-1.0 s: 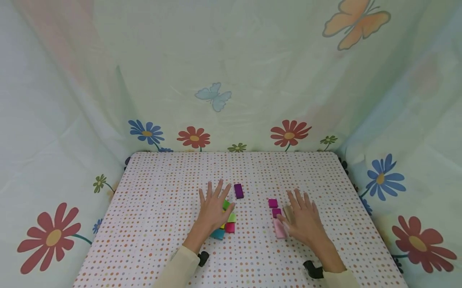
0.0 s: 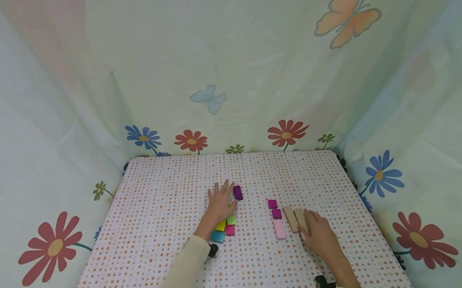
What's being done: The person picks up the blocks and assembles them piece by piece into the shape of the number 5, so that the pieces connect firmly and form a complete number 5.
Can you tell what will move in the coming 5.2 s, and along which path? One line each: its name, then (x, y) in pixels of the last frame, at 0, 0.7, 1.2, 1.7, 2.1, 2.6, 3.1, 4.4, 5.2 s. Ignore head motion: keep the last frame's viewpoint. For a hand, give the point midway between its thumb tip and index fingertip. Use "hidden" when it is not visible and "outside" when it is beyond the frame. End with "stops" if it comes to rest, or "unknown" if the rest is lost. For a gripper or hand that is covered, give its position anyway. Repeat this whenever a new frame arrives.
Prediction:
purple rectangular block: (238, 193) (239, 193) (239, 193) (238, 192) (237, 194) (241, 198) (238, 203) stops
long natural wood block: (301, 219) (302, 221) (302, 222) (302, 222) (305, 221) (298, 213) (283, 210) (255, 206) (255, 201)
left hand: (246, 191) (249, 193) (248, 193) (248, 194) (247, 195) (249, 199) (248, 203) stops
right hand: (312, 218) (314, 224) (314, 225) (315, 227) (317, 225) (310, 218) (297, 213) (270, 206) (272, 202)

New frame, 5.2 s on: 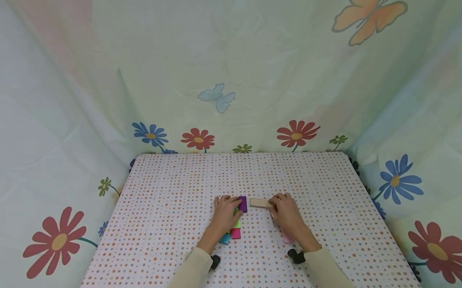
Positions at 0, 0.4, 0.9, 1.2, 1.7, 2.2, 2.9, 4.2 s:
left hand: (253, 206) (254, 203) (254, 203) (254, 203) (248, 201) (236, 203) (241, 209) (240, 207)
right hand: (279, 205) (277, 201) (277, 199) (276, 198) (284, 196) (304, 207) (310, 222) (311, 221)

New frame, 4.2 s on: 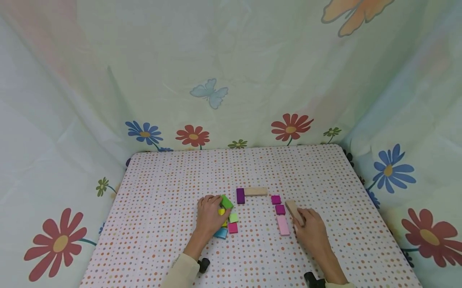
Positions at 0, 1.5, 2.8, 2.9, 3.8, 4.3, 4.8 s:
long natural wood block: (295, 213) (263, 221) (261, 215) (261, 214) (259, 210) stops
green rectangular block: (227, 202) (242, 217) (242, 212) stops
left hand: (237, 203) (251, 218) (253, 213) stops
right hand: (307, 214) (273, 223) (278, 219) (278, 218) (277, 210) stops

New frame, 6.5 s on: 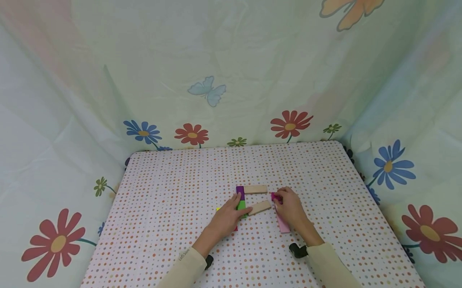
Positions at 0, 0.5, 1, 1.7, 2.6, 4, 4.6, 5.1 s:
small magenta square block: (276, 196) (273, 191) stops
right hand: (286, 198) (282, 191) (282, 189) (280, 188) (292, 205) (286, 203) stops

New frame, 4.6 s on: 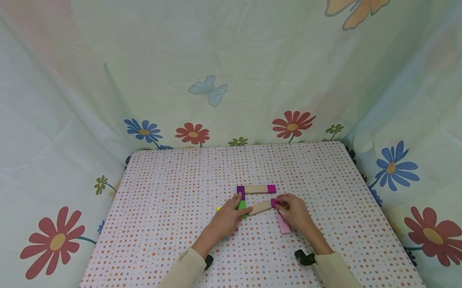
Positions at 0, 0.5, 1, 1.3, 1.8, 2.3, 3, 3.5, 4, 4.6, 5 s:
right hand: (286, 204) (287, 204) (293, 210) (294, 216) (292, 223) (292, 229) (291, 226) (289, 222) (289, 222) (290, 208) (288, 208)

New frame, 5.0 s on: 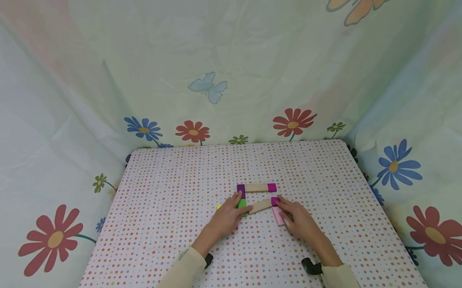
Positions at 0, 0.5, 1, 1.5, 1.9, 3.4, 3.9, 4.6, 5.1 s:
yellow rectangular block: (219, 207) (219, 207) (219, 207) (222, 214) (220, 211) (250, 249) (250, 248) (262, 245) (270, 243)
left hand: (257, 210) (250, 200) (233, 206) (234, 215) (233, 213) (263, 252) (262, 251) (270, 250) (279, 247)

